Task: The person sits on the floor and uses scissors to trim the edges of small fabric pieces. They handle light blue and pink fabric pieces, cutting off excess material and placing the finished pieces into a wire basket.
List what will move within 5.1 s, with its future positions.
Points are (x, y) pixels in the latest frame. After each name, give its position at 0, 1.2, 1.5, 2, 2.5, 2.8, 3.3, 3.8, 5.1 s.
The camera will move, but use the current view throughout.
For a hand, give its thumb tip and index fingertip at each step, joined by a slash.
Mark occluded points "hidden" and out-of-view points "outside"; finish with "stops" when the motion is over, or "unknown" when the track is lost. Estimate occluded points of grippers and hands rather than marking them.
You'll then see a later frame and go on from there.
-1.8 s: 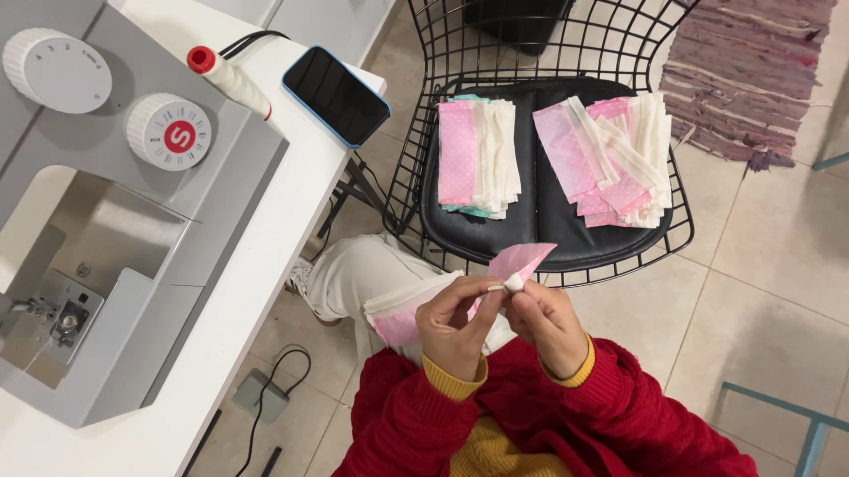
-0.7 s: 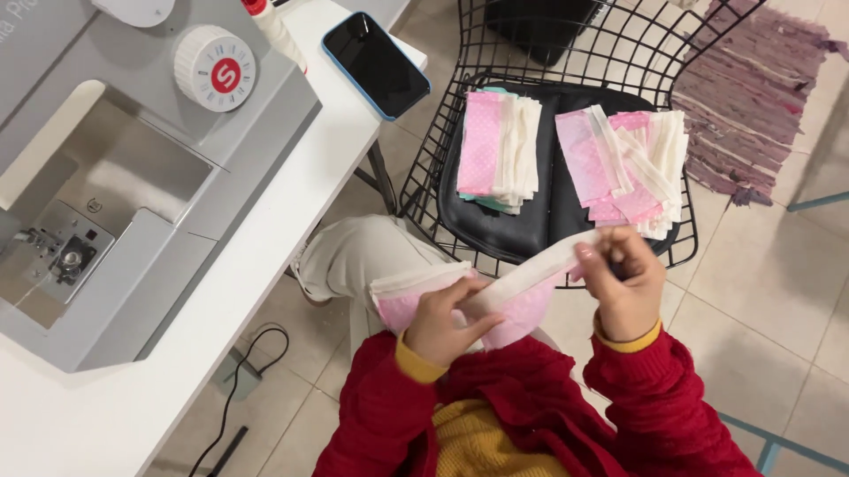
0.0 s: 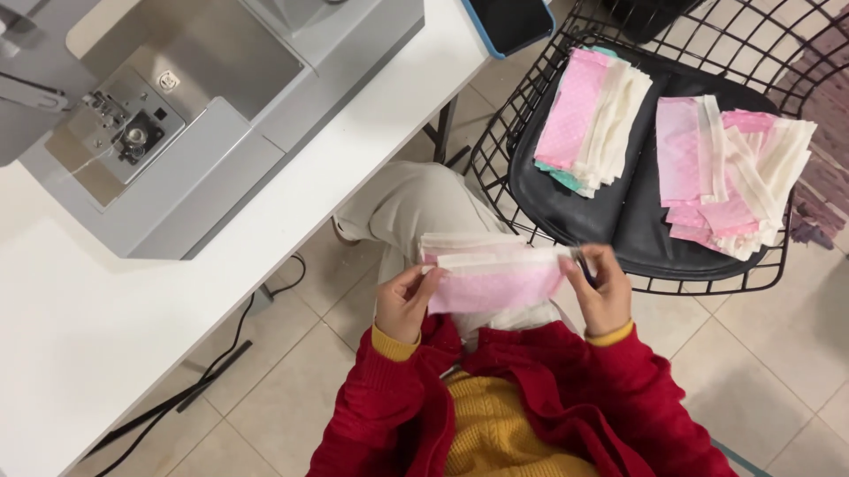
pink fabric piece with white zipper: (496, 282) (488, 288) (493, 290) (505, 291) (559, 283) (507, 298) (475, 263) (510, 258) (510, 258)
pink fabric piece with white zipper: (690, 148) (690, 148) (690, 148) (690, 148) (690, 148) (690, 148) (690, 148) (678, 149) (569, 282)
dark thread snips: (584, 266) (494, 280) (497, 281) (504, 281) (633, 304) (572, 280) (653, 180) (716, 148) (645, 259)
left hand: (437, 276)/(443, 270) (463, 285)/(472, 291) (467, 285)/(477, 287) (479, 287)/(490, 292) (573, 335)/(584, 324) (443, 276)/(450, 267) (402, 264)/(402, 249) (427, 256)/(428, 236) (553, 267)/(556, 254)
right hand: (569, 261)/(576, 256) (485, 290)/(508, 270) (489, 289)/(514, 273) (499, 284)/(522, 270) (602, 302)/(592, 262) (544, 302)/(545, 285) (647, 174)/(654, 169) (705, 147)/(718, 147) (628, 259)/(622, 242)

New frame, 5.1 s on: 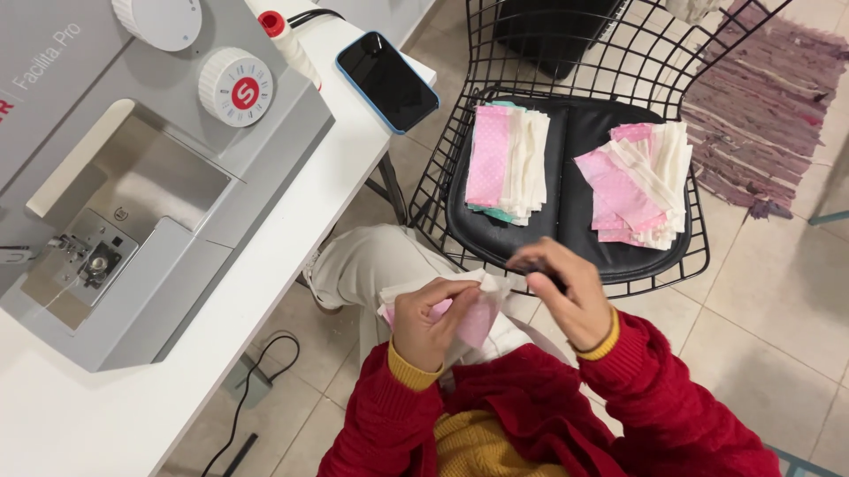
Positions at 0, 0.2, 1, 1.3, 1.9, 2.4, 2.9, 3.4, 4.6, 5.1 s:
pink fabric piece with white zipper: (475, 307) (470, 296) (479, 289) (526, 289) (548, 259) (576, 244) (574, 242) (587, 243) (602, 254) (598, 255)
dark thread snips: (539, 270) (533, 298) (555, 279) (564, 277) (602, 262) (552, 298) (551, 297) (562, 304) (556, 303) (553, 305)
left hand: (473, 295)/(474, 283) (464, 292)/(469, 280) (387, 296)/(399, 279) (491, 297)/(488, 290) (503, 285)/(503, 275) (521, 293)/(525, 283) (525, 293)/(529, 284) (540, 296)/(538, 284) (543, 298)/(544, 287) (547, 301)/(548, 289)
right hand: (525, 274)/(517, 260) (514, 307)/(527, 287) (522, 295)/(520, 285) (525, 297)/(528, 272) (618, 255)/(576, 248) (542, 312)/(550, 291) (540, 301)/(544, 297) (550, 303)/(548, 302) (559, 306)/(540, 316) (567, 305)/(553, 332)

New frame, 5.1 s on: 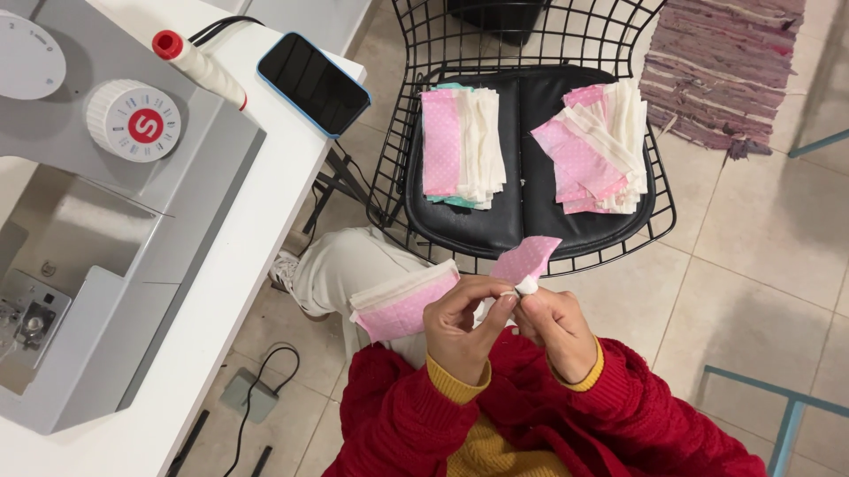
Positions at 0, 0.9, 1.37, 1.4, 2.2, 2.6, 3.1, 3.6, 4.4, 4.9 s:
pink fabric piece with white zipper: (525, 265) (455, 291) (460, 303) (460, 303) (448, 297) (451, 300) (452, 303) (457, 301) (429, 343) (402, 319)
dark thread snips: (520, 298) (542, 265) (530, 282) (532, 280) (495, 311) (495, 311) (489, 304) (492, 301) (503, 307) (451, 264)
left hand: (507, 299)/(507, 288) (345, 308)/(372, 262) (461, 305)/(458, 296) (460, 307)/(457, 297) (449, 297)/(455, 285) (454, 299)/(459, 289) (466, 305)/(466, 292) (472, 305)/(472, 294) (364, 333)/(359, 323) (351, 335)/(337, 328)
right hand: (533, 298)/(524, 325) (502, 288)/(515, 278) (494, 305)/(493, 289) (495, 298)/(494, 287) (480, 323)/(488, 318) (482, 324)/(487, 324) (490, 313)/(495, 332) (496, 310)/(487, 324) (483, 334)/(480, 323) (434, 280)/(439, 269)

